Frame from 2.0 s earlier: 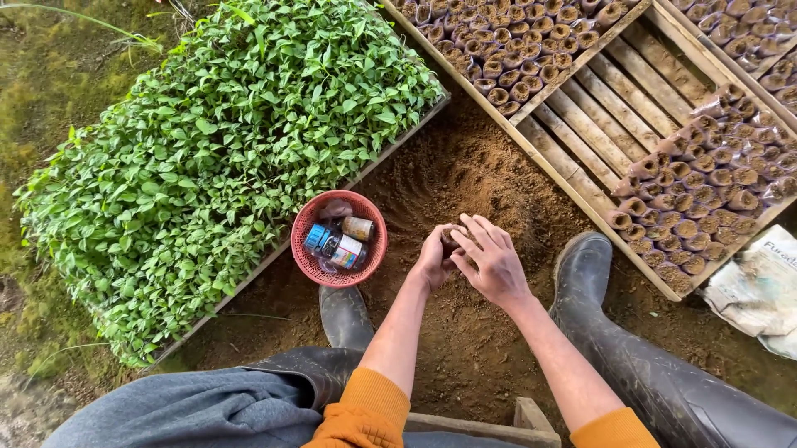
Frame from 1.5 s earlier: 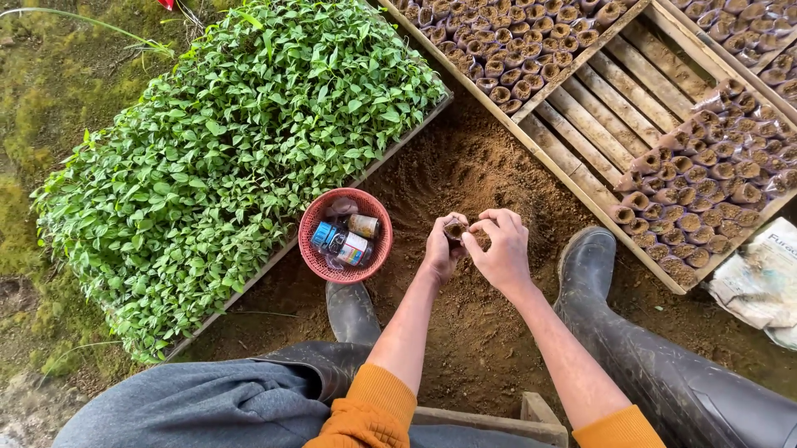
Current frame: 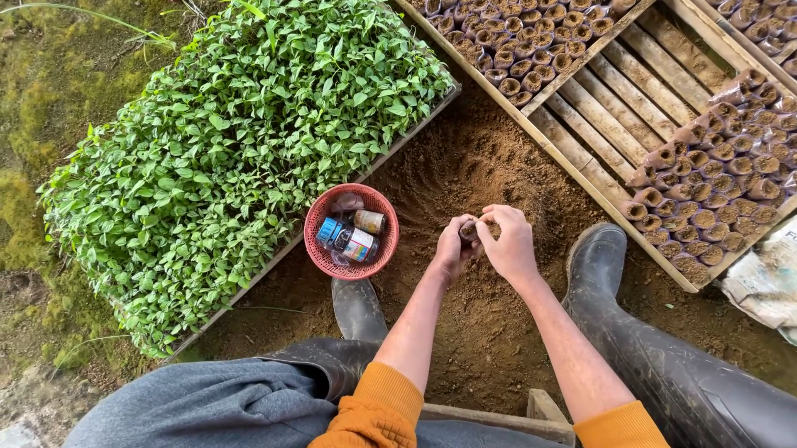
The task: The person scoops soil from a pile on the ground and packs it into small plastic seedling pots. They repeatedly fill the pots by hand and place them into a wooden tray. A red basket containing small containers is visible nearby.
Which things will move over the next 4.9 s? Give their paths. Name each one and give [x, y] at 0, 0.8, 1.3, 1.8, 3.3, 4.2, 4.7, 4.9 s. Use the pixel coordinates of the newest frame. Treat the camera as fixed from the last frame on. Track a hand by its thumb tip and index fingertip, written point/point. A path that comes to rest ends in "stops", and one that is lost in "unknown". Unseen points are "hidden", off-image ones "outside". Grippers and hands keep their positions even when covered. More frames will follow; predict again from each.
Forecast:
soil-filled plastic seedling pot: [470, 231] [437, 232] [456, 228] [459, 232] [466, 228] [460, 235] stops
left hand: [470, 217]/[479, 224] [433, 220]/[444, 225] [455, 210]/[464, 222] [463, 216]/[471, 230] [469, 208]/[465, 231] [465, 220]/[471, 235] [465, 220]/[462, 237] [464, 217]/[466, 231]
right hand: [478, 223]/[480, 225] [466, 223]/[459, 218] [461, 236]/[460, 217] [464, 246]/[461, 223] [463, 239]/[470, 237] [466, 243]/[464, 235] [462, 241]/[467, 241] [459, 245]/[462, 229]

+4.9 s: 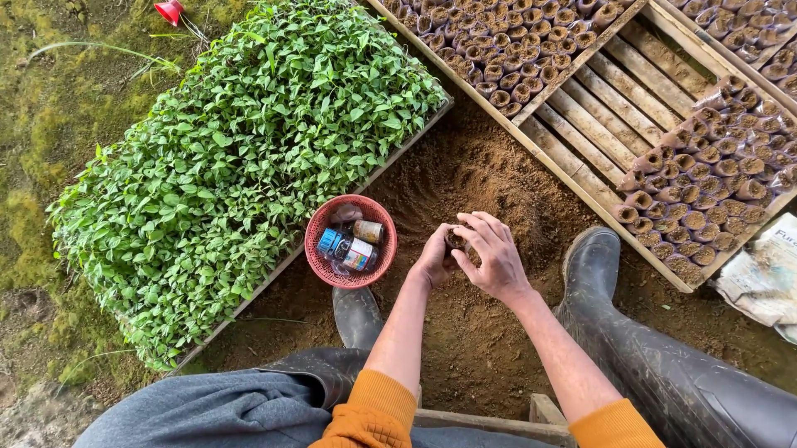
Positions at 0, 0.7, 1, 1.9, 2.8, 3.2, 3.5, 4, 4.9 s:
soil-filled plastic seedling pot: [455, 240] [430, 239] [427, 240] [442, 243] [426, 242] [432, 241] [445, 237] [442, 245] [441, 253]
left hand: [458, 223]/[460, 237] [429, 225]/[438, 236] [426, 227]/[435, 236] [446, 229]/[456, 240] [424, 229]/[434, 239] [426, 224]/[439, 238] [440, 220]/[455, 234] [446, 231]/[457, 239] [440, 241]/[454, 246]
right hand: [453, 250]/[456, 235] [461, 243]/[458, 227] [462, 238]/[456, 237] [451, 260]/[439, 237] [457, 255]/[446, 239] [452, 234]/[449, 231] [455, 241]/[455, 218] [439, 267]/[436, 240] [436, 268]/[436, 250]

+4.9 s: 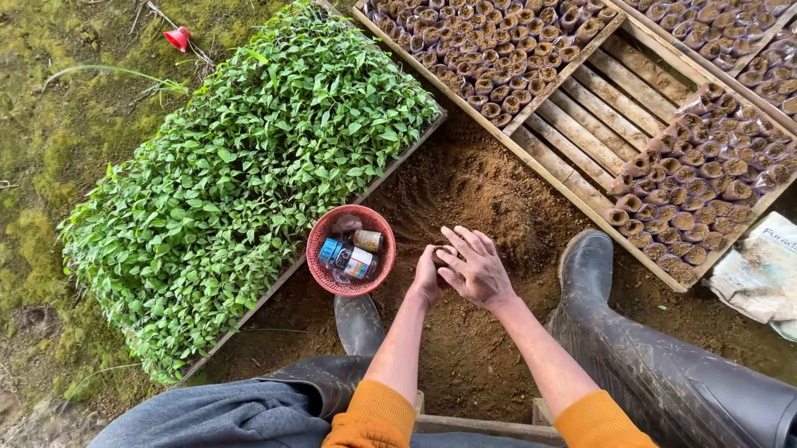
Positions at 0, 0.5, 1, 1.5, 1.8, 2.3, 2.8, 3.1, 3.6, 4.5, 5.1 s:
soil-filled plastic seedling pot: [442, 256] [443, 255] [450, 253] [592, 191] [612, 194] [609, 199] [614, 201] [615, 202] [611, 204] [608, 204] [605, 206]
left hand: [441, 245]/[455, 250] [438, 243]/[450, 255] [439, 238]/[460, 257] [476, 275]/[452, 240] [479, 290]/[446, 248] [480, 289]/[447, 247] [480, 289]/[447, 247] [478, 290]/[446, 248] stops
right hand: [438, 270]/[437, 253] [441, 271]/[437, 242] [452, 261]/[448, 250] [580, 204]/[581, 196] [602, 205]/[605, 194] [598, 208]/[604, 193] [598, 209]/[606, 191] [612, 198]/[609, 195] [620, 198]/[608, 201] [616, 199]/[610, 192] [621, 172]/[614, 163]

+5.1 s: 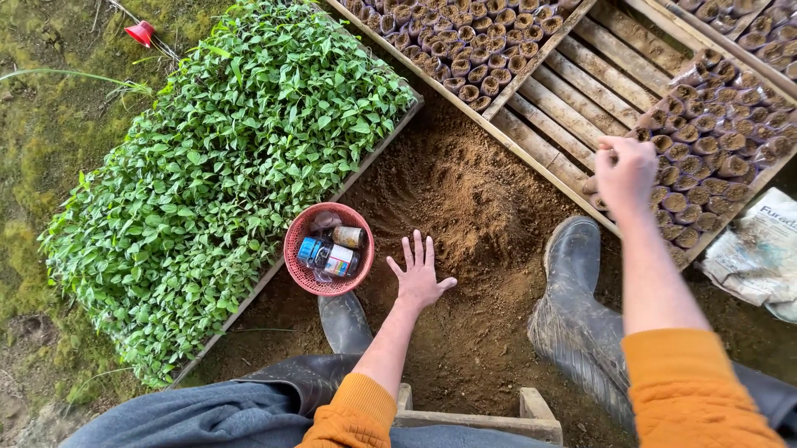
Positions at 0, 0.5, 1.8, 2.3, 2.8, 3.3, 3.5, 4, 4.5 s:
small clear plastic seedling bag: hidden hidden hidden hidden hidden [396, 221] [407, 222] [434, 212] [433, 216]
left hand: [458, 279]/[427, 237] [436, 251]/[434, 226] [326, 283]/[310, 280] [324, 277]/[313, 274] [306, 267]/[301, 266] [392, 219]/[391, 218] [408, 221]/[407, 221] [395, 211]/[407, 212] [414, 210]/[418, 215]
right hand: [607, 149]/[600, 139] [440, 283]/[470, 267] [420, 268]/[413, 245] [443, 269]/[438, 247] [445, 257]/[441, 237] [403, 227]/[404, 219] [418, 220]/[414, 214] [439, 207]/[438, 203] [435, 212]/[435, 207]

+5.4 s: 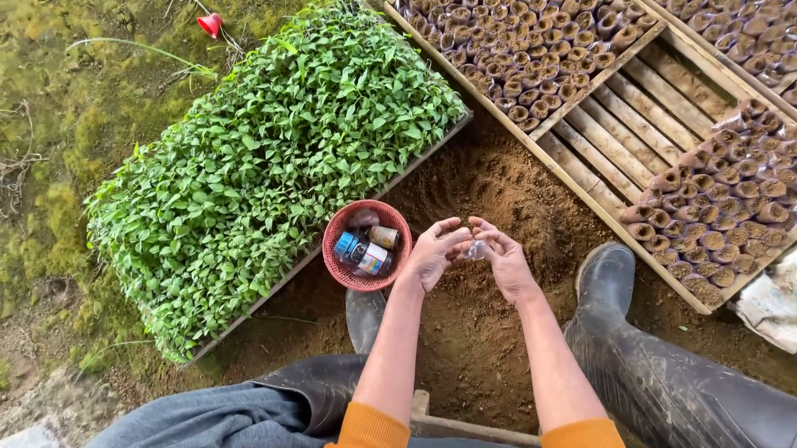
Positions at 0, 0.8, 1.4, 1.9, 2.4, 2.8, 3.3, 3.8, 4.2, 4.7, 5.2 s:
small clear plastic seedling bag: [476, 249] [478, 238] [484, 226] [481, 232] [481, 235] [486, 238] [483, 230] [454, 230] [462, 258] [472, 253] [471, 259]
left hand: [469, 231]/[457, 221] [479, 241]/[459, 212] [483, 227]/[460, 211] [479, 230]/[455, 215] [480, 233]/[461, 214] [484, 233]/[470, 215] [482, 235]/[470, 215] [459, 229]/[433, 204] [474, 277]/[474, 267] [484, 276]/[478, 273] [477, 288]/[474, 281]
right hand: [469, 244]/[470, 237] [488, 234]/[485, 224] [487, 230]/[485, 230] [489, 236]/[486, 237] [490, 236]/[486, 238] [493, 233]/[488, 236] [482, 235]/[480, 229] [466, 261]/[472, 243] [492, 259]/[481, 258] [516, 272]/[518, 263] [493, 264]/[483, 258]

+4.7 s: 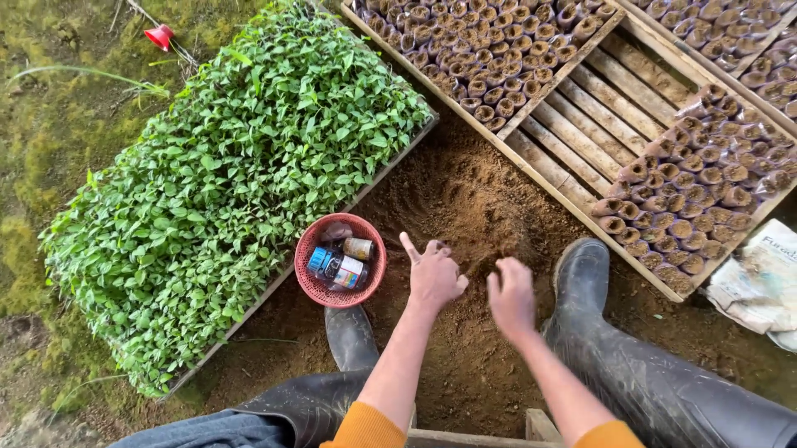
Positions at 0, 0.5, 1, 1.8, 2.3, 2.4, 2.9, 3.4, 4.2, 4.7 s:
small clear plastic seedling bag: [447, 258] [446, 263] [444, 258] [442, 259] [432, 259] [428, 263] [441, 258] [435, 258] [446, 269] [422, 266]
left hand: [460, 280]/[454, 277] [454, 293]/[451, 285] [463, 288]/[456, 283] [465, 287]/[459, 280] [451, 291]/[442, 281] [444, 295]/[436, 285] [460, 287]/[453, 278] [451, 286]/[449, 283] [458, 295]/[455, 289] [443, 306]/[432, 289]
right hand: [492, 273]/[494, 263] [471, 265]/[460, 259] [484, 272]/[493, 258] [457, 258]/[451, 249] [454, 288]/[459, 276] [460, 270]/[461, 262] [452, 262]/[444, 251] [452, 301]/[457, 278] [460, 258]/[458, 244] [456, 267]/[455, 254]

